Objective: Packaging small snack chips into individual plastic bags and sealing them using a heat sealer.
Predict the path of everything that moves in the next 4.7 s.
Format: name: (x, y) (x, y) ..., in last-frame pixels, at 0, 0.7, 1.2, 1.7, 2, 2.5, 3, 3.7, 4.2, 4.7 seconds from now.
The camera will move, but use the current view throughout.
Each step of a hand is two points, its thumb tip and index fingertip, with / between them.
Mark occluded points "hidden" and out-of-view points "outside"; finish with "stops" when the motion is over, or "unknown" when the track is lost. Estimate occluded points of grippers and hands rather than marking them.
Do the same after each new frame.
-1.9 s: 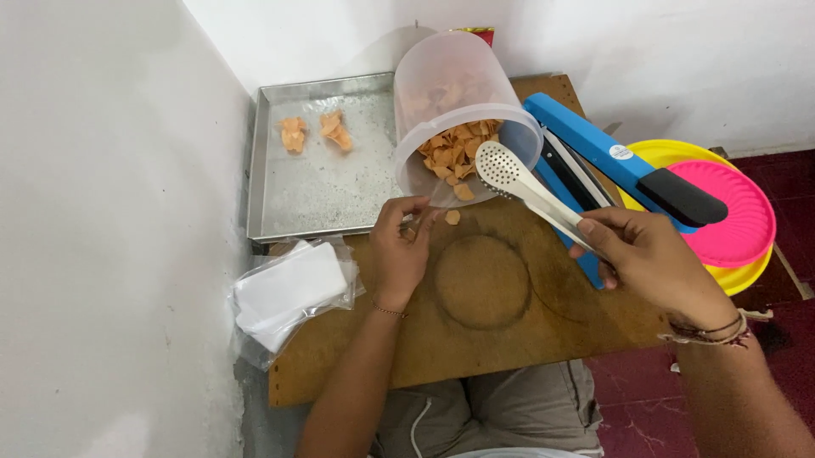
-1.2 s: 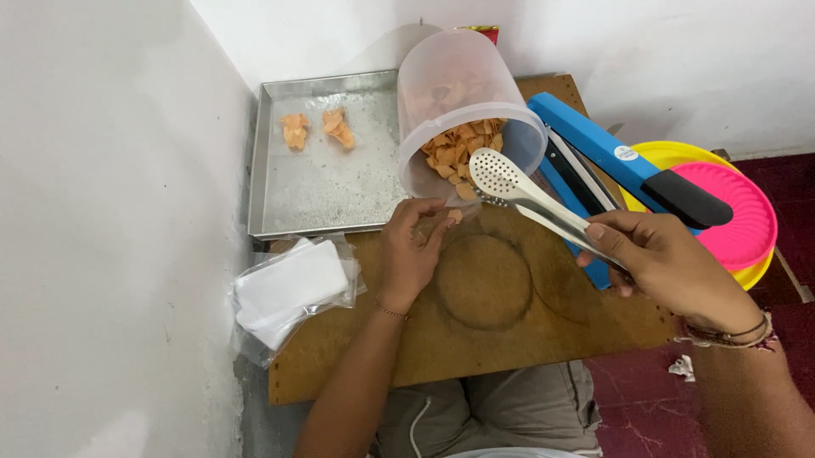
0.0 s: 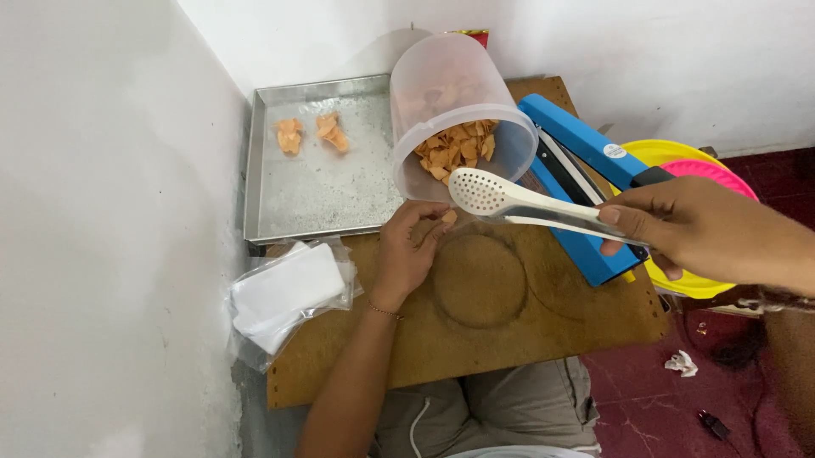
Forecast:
perforated metal tongs: (537, 209) (523, 199) (505, 202) (523, 197) (604, 137) (530, 259) (503, 233) (502, 233) (500, 241) (508, 252)
small clear plastic bag: (436, 219) (443, 231) (450, 241) (453, 242) (420, 219) (384, 208) (382, 209) (439, 233) stops
square orange chip: (468, 205) (475, 219) (457, 230) (459, 205) (460, 191) stops
left hand: (446, 224)/(449, 206) (463, 233)/(458, 205) (477, 251)/(460, 208) (477, 250)/(461, 199) (442, 222)/(426, 191) (397, 208)/(384, 183) (397, 211)/(383, 187) (453, 249)/(447, 239) (456, 250)/(449, 230) (451, 250)/(445, 230)
right hand: (601, 214)/(607, 258) (556, 178)/(599, 225) (536, 174)/(584, 222) (567, 166)/(625, 215) (677, 114)/(653, 159) (572, 259)/(561, 317) (531, 232)/(525, 277) (529, 234)/(521, 282) (534, 244)/(532, 291) (542, 257)/(545, 304)

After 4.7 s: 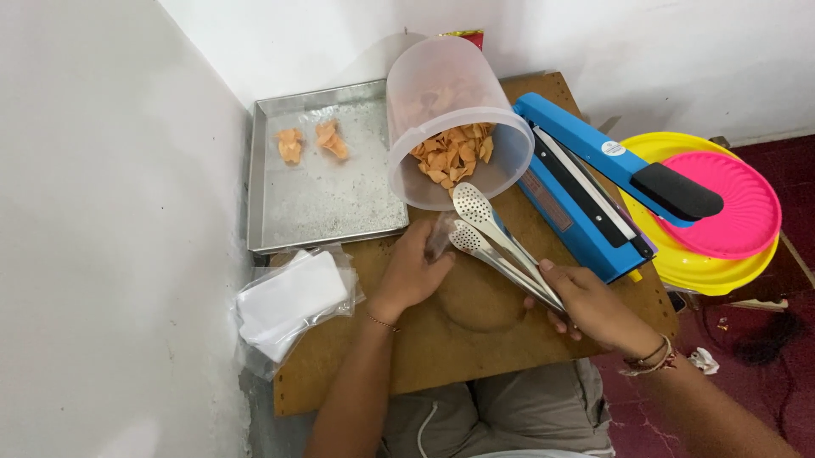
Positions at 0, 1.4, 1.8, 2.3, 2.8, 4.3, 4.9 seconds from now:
perforated metal tongs: (507, 254) (523, 253) (598, 266) (560, 261) (544, 232) (506, 210) (486, 198)
small clear plastic bag: (439, 237) (429, 240) (443, 250) (442, 254) (437, 252) (408, 231) (425, 229)
small round orange chip: hidden (462, 218) (487, 226) hidden hidden hidden hidden
left hand: (449, 254)/(444, 234) (452, 255)/(432, 230) (457, 268)/(443, 230) (456, 268)/(439, 240) (456, 259)/(433, 246) (430, 229)/(410, 211) (445, 233)/(422, 205)
right hand: (541, 259)/(545, 306) (561, 264)/(559, 308) (667, 273)/(607, 295) (621, 262)/(613, 309) (619, 229)/(596, 244) (532, 209)/(522, 247) (509, 197)/(498, 233)

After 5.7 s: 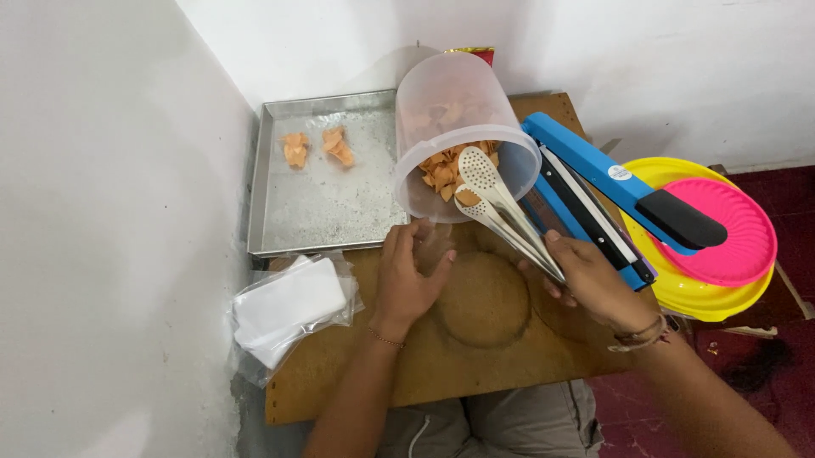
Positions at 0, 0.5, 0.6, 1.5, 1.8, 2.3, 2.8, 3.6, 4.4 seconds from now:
perforated metal tongs: (509, 219) (550, 253) (544, 252) (531, 268) (524, 273) (560, 200) (525, 223) (493, 206) (508, 211)
small clear plastic bag: (430, 244) (439, 251) (438, 251) (443, 270) (448, 259) (424, 254) (400, 239) (401, 239) (407, 244)
square orange chip: (467, 197) (479, 226) (473, 226) (462, 243) (459, 249) hidden hidden hidden hidden
left hand: (450, 250)/(426, 220) (458, 261)/(430, 227) (458, 262)/(430, 231) (468, 276)/(449, 232) (474, 286)/(446, 233) (452, 257)/(429, 229) (419, 239)/(407, 219) (423, 240)/(405, 221) (432, 244)/(409, 222)
right hand: (542, 220)/(533, 268) (608, 264)/(575, 310) (602, 262)/(573, 309) (596, 276)/(564, 273) (586, 278)/(563, 264) (643, 210)/(600, 242) (573, 234)/(550, 287) (524, 216)/(516, 229) (550, 230)/(526, 228)

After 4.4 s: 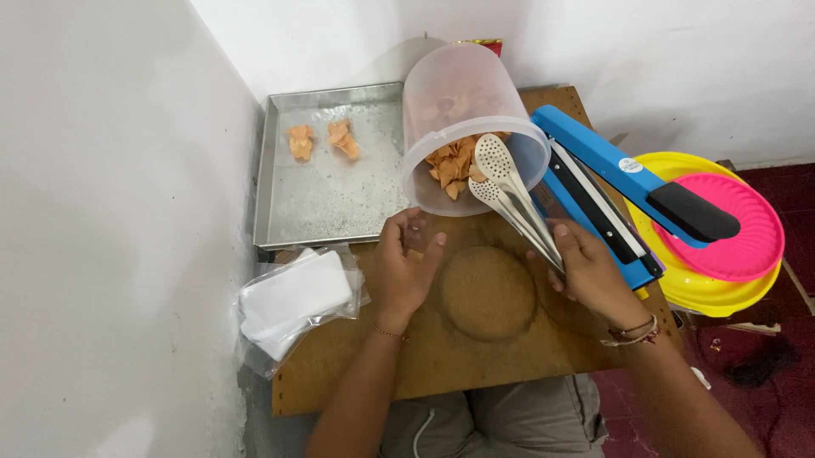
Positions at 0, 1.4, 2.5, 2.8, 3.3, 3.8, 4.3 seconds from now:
perforated metal tongs: (518, 204) (569, 273) (539, 224) (515, 219) (505, 213) (508, 217) (552, 237)
small clear plastic bag: (416, 237) (447, 259) (404, 251) (402, 251) (404, 251) (406, 252) (439, 256)
oblong orange chip: (455, 188) (455, 188) (455, 188) (455, 188) (455, 188) (465, 191) (478, 203)
left hand: (441, 236)/(418, 214) (467, 276)/(456, 236) (381, 234)/(418, 213) (380, 235)/(415, 214) (379, 236)/(415, 211) (384, 237)/(417, 209) (461, 265)/(450, 231)
right hand: (561, 222)/(535, 221) (645, 272)/(608, 256) (592, 240)/(583, 238) (554, 225)/(556, 234) (541, 211)/(523, 227) (548, 224)/(528, 233) (614, 255)/(592, 261)

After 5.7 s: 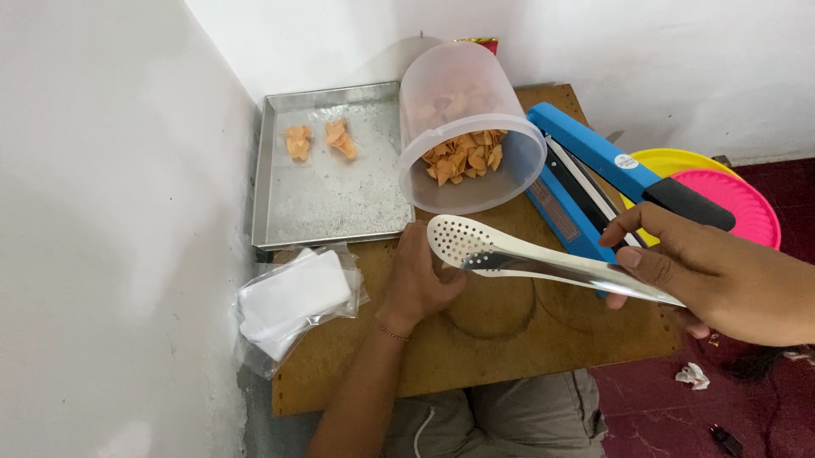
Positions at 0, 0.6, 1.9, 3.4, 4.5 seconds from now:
perforated metal tongs: (541, 262) (569, 213) (470, 204) (464, 198) (464, 198)
small clear plastic bag: (443, 265) (407, 242) (410, 238) (468, 238) (465, 250)
left hand: (463, 269)/(446, 233) (435, 236)/(408, 227) (383, 220)/(387, 217) (449, 240)/(449, 225) (443, 240)/(444, 236)
right hand: (623, 255)/(603, 253) (639, 227)/(621, 232) (484, 239)/(508, 223) (490, 240)/(487, 223) (490, 238)/(481, 231)

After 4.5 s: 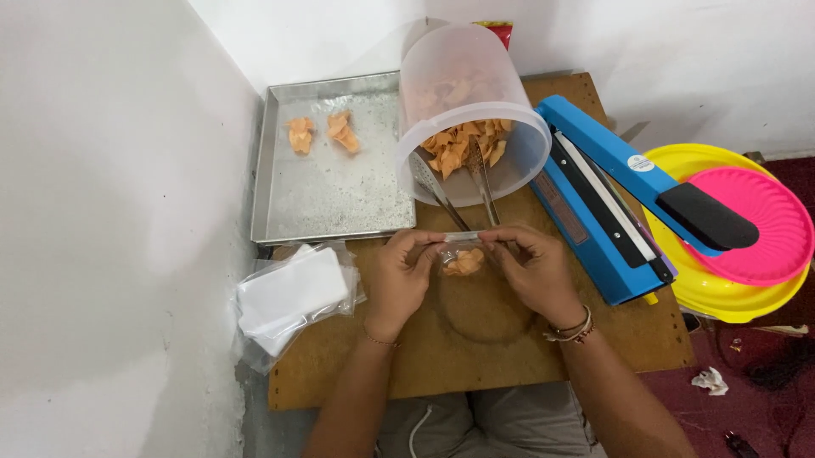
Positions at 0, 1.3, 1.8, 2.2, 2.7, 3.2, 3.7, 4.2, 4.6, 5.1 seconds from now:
small clear plastic bag: (462, 254) (471, 247) (531, 253) (562, 269) (570, 263) (589, 230) (593, 223) stops
left hand: (440, 244)/(441, 239) (461, 242)/(447, 230) (545, 275)/(543, 247) (565, 245)/(561, 231) (576, 241)/(550, 224) (602, 206)/(581, 200) (597, 200)/(590, 192) (598, 196)/(589, 188) (596, 196)/(587, 186) (595, 194)/(582, 181)
right hand: (490, 243)/(480, 235) (492, 238)/(501, 237) (557, 257)/(571, 261) (591, 267)/(606, 276) (600, 276)/(607, 273) (740, 291)/(739, 277) (744, 282)/(743, 267) (735, 251)/(756, 229) (693, 232)/(709, 200) (696, 247)/(698, 214)

